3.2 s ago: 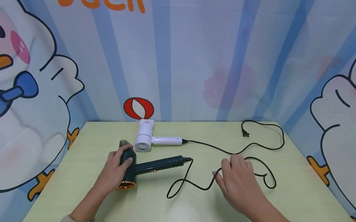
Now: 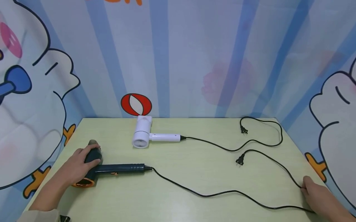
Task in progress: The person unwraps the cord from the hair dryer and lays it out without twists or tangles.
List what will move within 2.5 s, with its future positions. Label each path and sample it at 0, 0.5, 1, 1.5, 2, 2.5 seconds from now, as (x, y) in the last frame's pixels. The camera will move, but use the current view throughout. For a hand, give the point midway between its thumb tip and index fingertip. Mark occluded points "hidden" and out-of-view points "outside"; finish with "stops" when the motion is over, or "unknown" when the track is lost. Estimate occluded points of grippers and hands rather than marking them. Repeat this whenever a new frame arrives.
black power cord of the green hair dryer: (253, 200) (252, 194) (249, 196) (244, 202) (239, 203) (240, 203)
right hand: (292, 184) (284, 177) (270, 172) (255, 166) (247, 162) (255, 165)

